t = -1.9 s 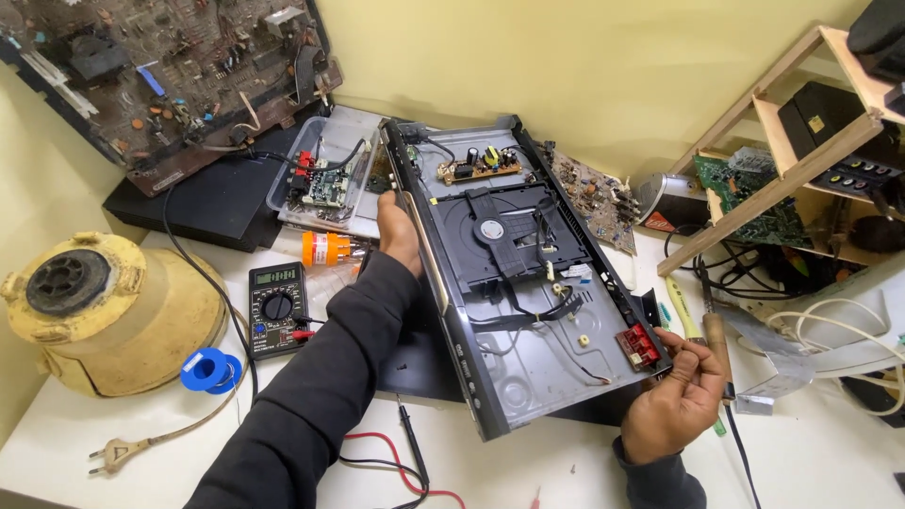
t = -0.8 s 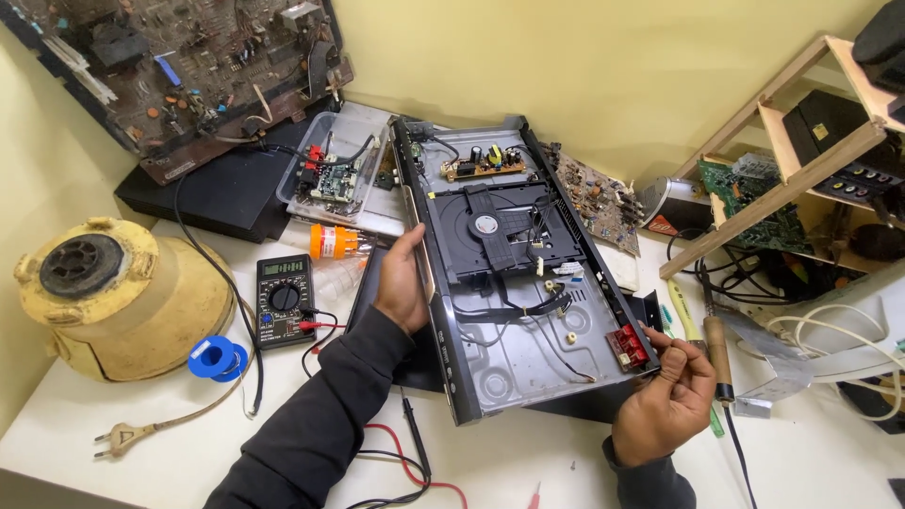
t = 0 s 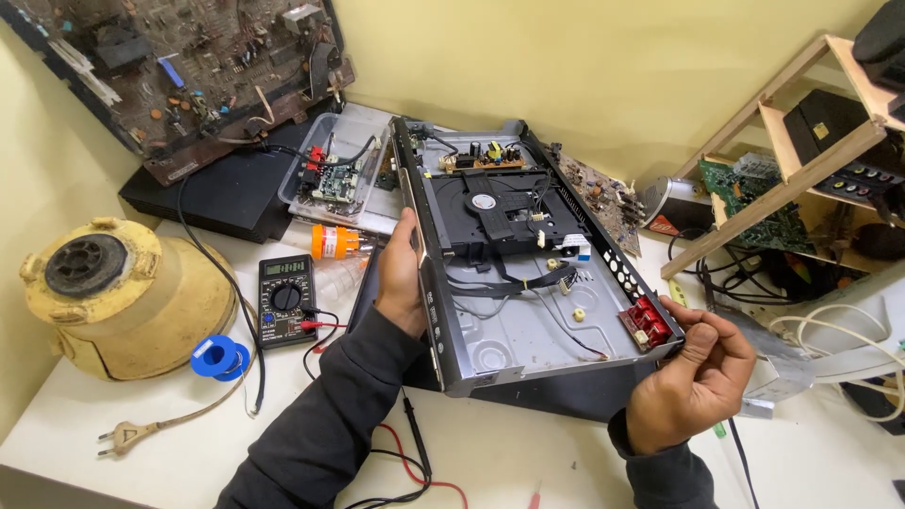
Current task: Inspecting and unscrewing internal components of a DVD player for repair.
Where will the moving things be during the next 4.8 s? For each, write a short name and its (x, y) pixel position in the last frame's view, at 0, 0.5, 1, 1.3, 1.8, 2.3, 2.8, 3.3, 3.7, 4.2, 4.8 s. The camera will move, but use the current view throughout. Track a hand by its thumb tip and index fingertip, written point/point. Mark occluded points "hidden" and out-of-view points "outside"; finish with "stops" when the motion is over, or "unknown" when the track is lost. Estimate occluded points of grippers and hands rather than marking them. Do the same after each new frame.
left hand: (405, 211)/(440, 218) (408, 206)/(435, 223) (404, 198)/(434, 208) (402, 196)/(430, 202) (388, 191)/(435, 201) (386, 441)/(430, 329) (454, 400)/(482, 347) (459, 392)/(472, 337) (455, 386)/(466, 334) (460, 358)/(463, 315) (466, 361)/(465, 312)
right hand: (713, 326)/(708, 320) (666, 376)/(641, 362) (546, 352)/(525, 336) (522, 378)/(522, 342) (499, 364)/(500, 340) (491, 362)/(496, 337) (495, 367)/(502, 344) (494, 364)/(501, 340) (489, 365)/(497, 337) (475, 379)/(499, 333) (540, 370)/(529, 359)

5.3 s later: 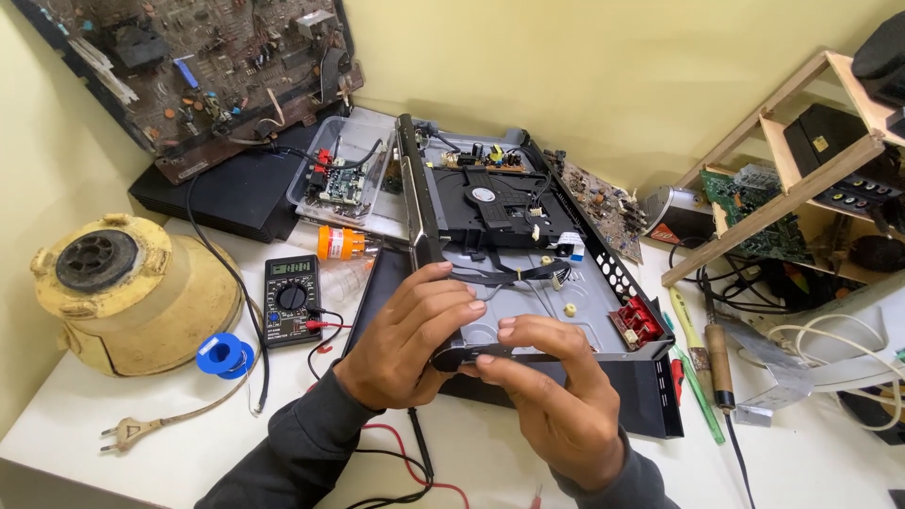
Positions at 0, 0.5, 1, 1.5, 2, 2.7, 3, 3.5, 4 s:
left hand: (459, 359)/(479, 311) (461, 359)/(482, 314) (466, 359)/(488, 318) (469, 359)/(492, 326) (460, 354)/(481, 322) (461, 358)/(481, 334) (462, 364)/(475, 344) (458, 362)/(477, 339) (469, 373)/(481, 350)
right hand: (489, 370)/(484, 360) (495, 370)/(488, 368) (483, 373)/(501, 364) (485, 372)/(500, 367) (481, 370)/(487, 362) (484, 375)/(494, 375) (475, 382)/(489, 376) (475, 388)/(487, 382) (495, 369)/(491, 350)

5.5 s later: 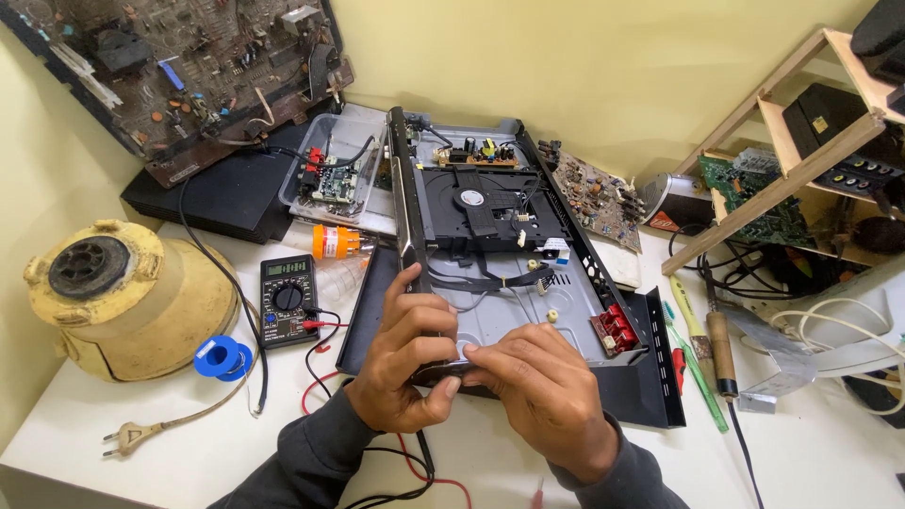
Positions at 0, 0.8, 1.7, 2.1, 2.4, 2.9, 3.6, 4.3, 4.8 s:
left hand: (453, 376)/(455, 359) (469, 394)/(460, 350) (462, 381)/(454, 361) (445, 378)/(449, 362) (452, 376)/(450, 360) (436, 387)/(454, 357) (428, 340)/(459, 343) (434, 342)/(459, 341) (435, 340)/(459, 336)
right hand: (475, 363)/(469, 348) (473, 367)/(472, 351) (478, 364)/(472, 350) (472, 365)/(470, 354) (475, 363)/(470, 354) (462, 375)/(469, 351) (450, 381)/(466, 363) (460, 380)/(462, 377) (464, 381)/(464, 372)

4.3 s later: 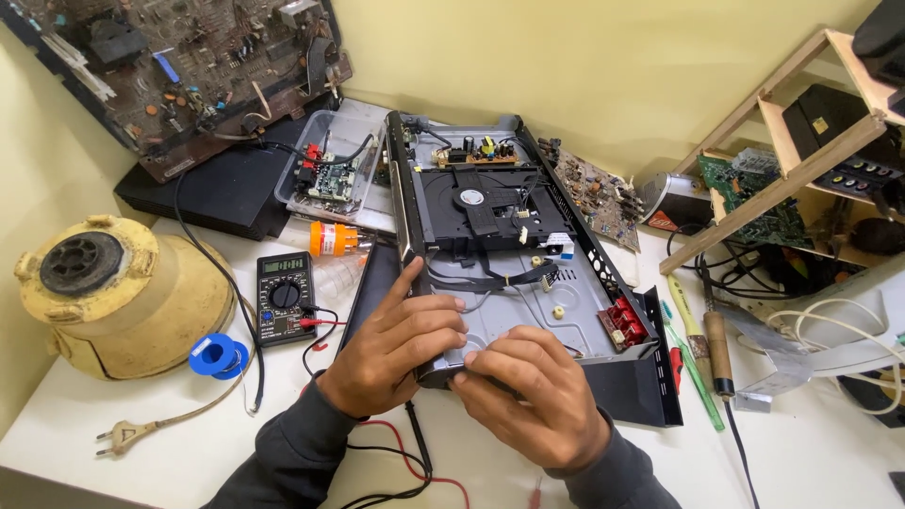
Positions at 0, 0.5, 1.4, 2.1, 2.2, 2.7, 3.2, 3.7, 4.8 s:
left hand: (434, 343)/(460, 341) (436, 340)/(460, 336) (437, 342)/(462, 333) (438, 347)/(464, 336) (435, 345)/(466, 334) (436, 358)/(474, 343) (446, 358)/(461, 351) (442, 349)/(461, 344) (455, 363)/(448, 329)
right hand: (461, 381)/(463, 378) (465, 382)/(465, 373) (465, 383)/(471, 379) (467, 379)/(468, 373) (467, 384)/(466, 374) (467, 383)/(470, 380) (511, 370)/(521, 369) (498, 351)/(510, 350) (495, 353)/(504, 350)

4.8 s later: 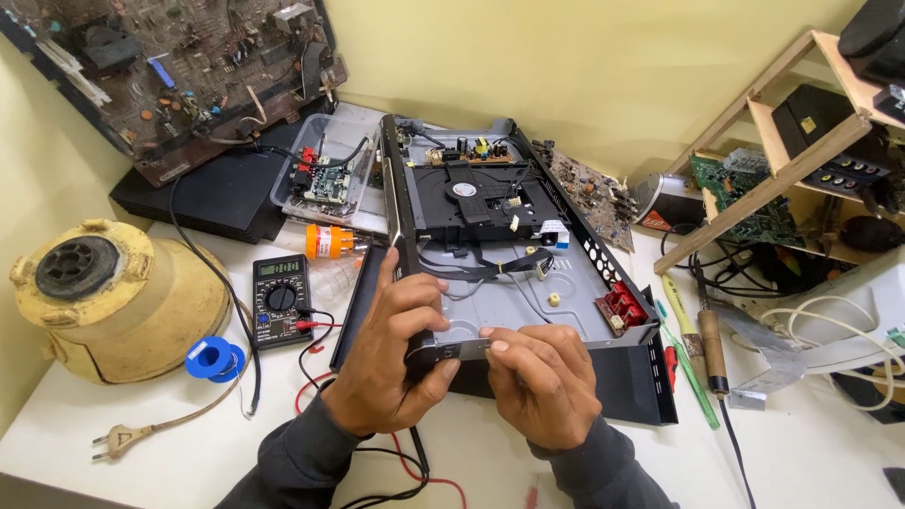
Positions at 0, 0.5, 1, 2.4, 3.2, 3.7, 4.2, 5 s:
left hand: (451, 361)/(443, 328) (451, 360)/(446, 330) (464, 359)/(441, 323) (457, 364)/(443, 328) (458, 363)/(445, 337) (452, 358)/(439, 335) (453, 362)/(440, 335) (471, 368)/(446, 338)
right hand: (491, 351)/(499, 348) (488, 354)/(497, 350) (486, 356)/(496, 352) (451, 367)/(455, 362) (457, 368)/(464, 364) (455, 370)/(456, 363) (452, 373)/(467, 369) (706, 368)/(700, 364)

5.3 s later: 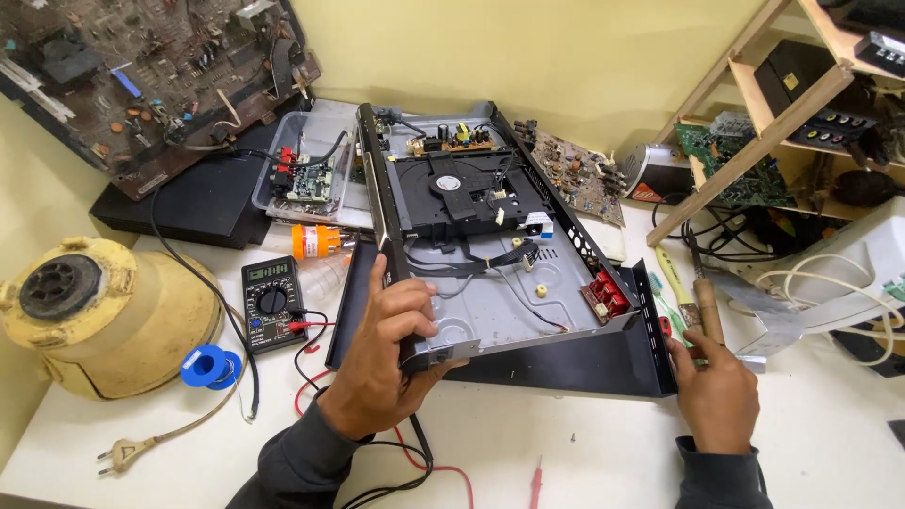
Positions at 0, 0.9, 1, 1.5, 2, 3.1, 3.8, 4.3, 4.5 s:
red-handled screwdriver: (666, 328) (739, 343) (743, 347) (476, 441) (474, 424) (472, 429) (488, 427) stops
left hand: (458, 359)/(431, 330) (464, 367)/(439, 345) (461, 367)/(438, 345) (461, 366)/(440, 346) (459, 369)/(440, 346) (466, 369)/(446, 349) (468, 370)/(452, 353) (472, 370)/(455, 354) (472, 372)/(464, 356)
right hand: (672, 345)/(687, 334) (715, 352)/(760, 317) (714, 353)/(769, 331) (478, 478)/(488, 470) (467, 453)/(476, 454) (458, 443)/(484, 444) (465, 425)/(496, 428) (491, 409)/(490, 406) (495, 428)/(496, 408)

